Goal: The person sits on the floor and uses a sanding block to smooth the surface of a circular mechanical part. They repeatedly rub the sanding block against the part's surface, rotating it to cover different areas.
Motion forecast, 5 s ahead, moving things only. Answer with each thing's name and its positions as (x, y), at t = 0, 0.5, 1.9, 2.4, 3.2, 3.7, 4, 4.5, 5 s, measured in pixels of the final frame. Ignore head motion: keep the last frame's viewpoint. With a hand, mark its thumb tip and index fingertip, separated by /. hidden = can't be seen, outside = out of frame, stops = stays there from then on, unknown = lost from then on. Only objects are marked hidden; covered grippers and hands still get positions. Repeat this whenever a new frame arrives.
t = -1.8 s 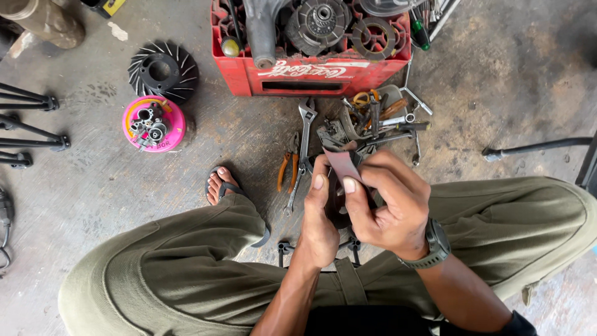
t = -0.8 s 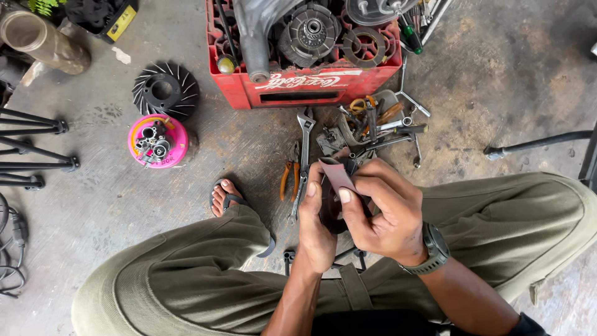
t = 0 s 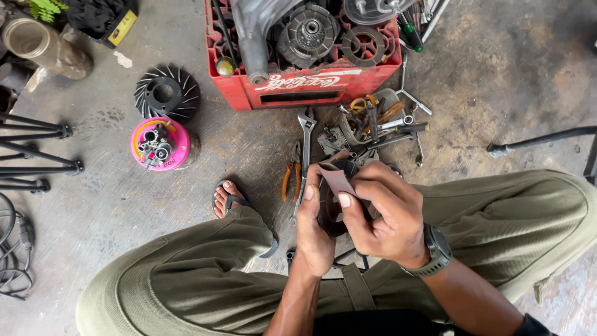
black ring-shaped clutch plate: (340, 200) (340, 203) (314, 211) (305, 210) (337, 203) (339, 210) stops
folded reddish sandpaper: (338, 182) (335, 178) (275, 137) (247, 110) (374, 167) (339, 187) (334, 186) (331, 183) (331, 181)
left hand: (311, 186)/(344, 164) (313, 189)/(345, 162) (277, 195)/(331, 179) (266, 193)/(327, 172) (305, 191)/(358, 169) (315, 190)/(363, 163) (309, 190)/(358, 163) (307, 185)/(352, 160) (313, 177)/(356, 173)
right hand: (343, 188)/(347, 196) (345, 185)/(347, 194) (294, 206)/(276, 134) (254, 138)/(251, 107) (376, 192)/(382, 181) (350, 201)/(357, 204) (346, 199)/(353, 204) (341, 194)/(341, 202) (342, 190)/(344, 201)

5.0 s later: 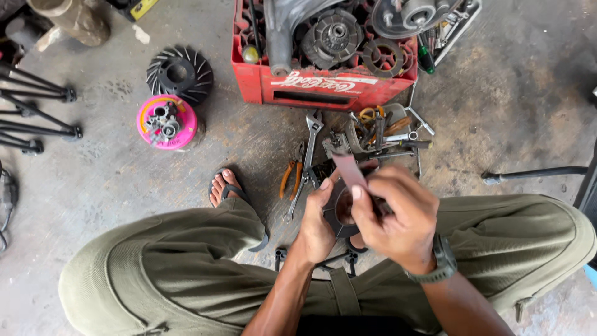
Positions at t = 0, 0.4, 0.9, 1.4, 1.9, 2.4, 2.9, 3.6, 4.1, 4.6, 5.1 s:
black ring-shaped clutch plate: (347, 204) (341, 204) (343, 204) (343, 208) (344, 205) (346, 204) (346, 204) (343, 200) (344, 199) (325, 196) (317, 195)
folded reddish sandpaper: (350, 172) (343, 170) (344, 168) (345, 169) (347, 167) (348, 167) (350, 165) (349, 178) (407, 167) (312, 116) (302, 84)
left hand: (328, 168)/(368, 171) (322, 176)/(357, 159) (325, 175)/(352, 152) (329, 176)/(369, 165) (332, 177)/(356, 153) (333, 177)/(355, 154) (332, 177)/(353, 155) (323, 181)/(357, 157) (318, 177)/(370, 162) (293, 171)/(345, 169) (283, 172)/(349, 166)
right hand: (359, 182)/(360, 193) (351, 181)/(352, 192) (357, 181)/(352, 187) (354, 181)/(350, 187) (354, 178)/(356, 189) (354, 174)/(359, 187) (354, 173)/(358, 186) (359, 187)/(359, 196) (405, 176)/(417, 170) (311, 202)/(300, 89) (297, 111)/(297, 64)

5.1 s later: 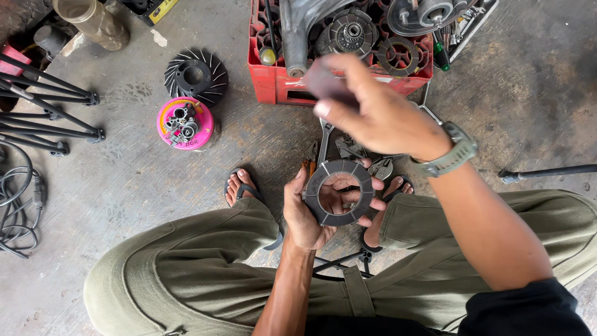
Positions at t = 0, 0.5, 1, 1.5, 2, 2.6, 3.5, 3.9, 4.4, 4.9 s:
black ring-shaped clutch plate: (339, 193) (358, 192) (366, 195) stops
folded reddish sandpaper: (327, 85) (412, 143) (392, 178) (383, 175) (378, 173) stops
left hand: (306, 171)/(370, 165) (321, 167)/(386, 152) (337, 175)/(381, 158) (341, 181)/(391, 172) (340, 183)/(380, 176) (345, 177)/(389, 190) (354, 178)/(394, 195) (351, 180)/(389, 199) (354, 177)/(393, 192) (357, 178)/(395, 196)
right hand: (322, 111)/(322, 65) (409, 159)/(406, 142) (392, 188)/(387, 171) (385, 179)/(390, 183) (384, 178)/(385, 181) (380, 176)/(385, 178) (382, 169)/(387, 185) (379, 170)/(386, 186) (380, 171)/(386, 187) (381, 169)/(390, 190)

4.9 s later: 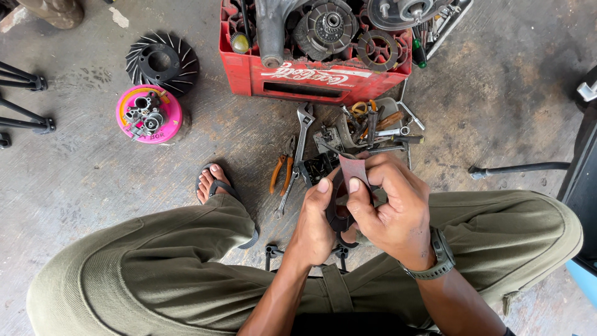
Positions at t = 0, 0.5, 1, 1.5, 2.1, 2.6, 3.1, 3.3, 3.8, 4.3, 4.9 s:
left hand: (333, 180)/(371, 199) (332, 184)/(369, 194) (331, 185)/(367, 199) (330, 186)/(370, 190) (332, 193)/(369, 184) (332, 192)/(374, 185) (336, 194)/(372, 179) stops
right hand: (357, 172)/(366, 193) (358, 172)/(370, 193) (361, 175)/(367, 198) (358, 180)/(368, 199) (365, 178)/(367, 196) (359, 181)/(370, 200) (364, 177)/(376, 196) (366, 173)/(378, 193) (365, 171)/(375, 190) (365, 175)/(370, 193) (365, 171)/(374, 188)

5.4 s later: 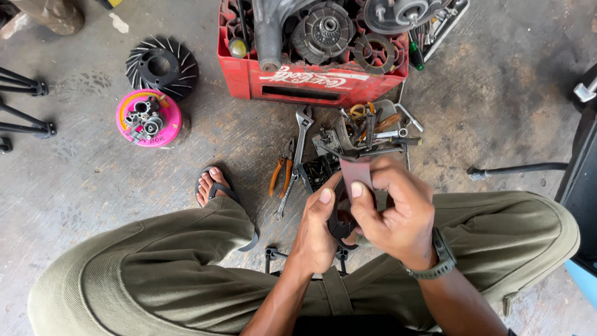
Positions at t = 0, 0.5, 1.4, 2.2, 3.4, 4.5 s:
right hand: (364, 180)/(363, 192) (354, 181)/(360, 197) (352, 175)/(358, 191) (348, 178)/(355, 192) (352, 183)/(359, 199) (348, 184)/(360, 193)

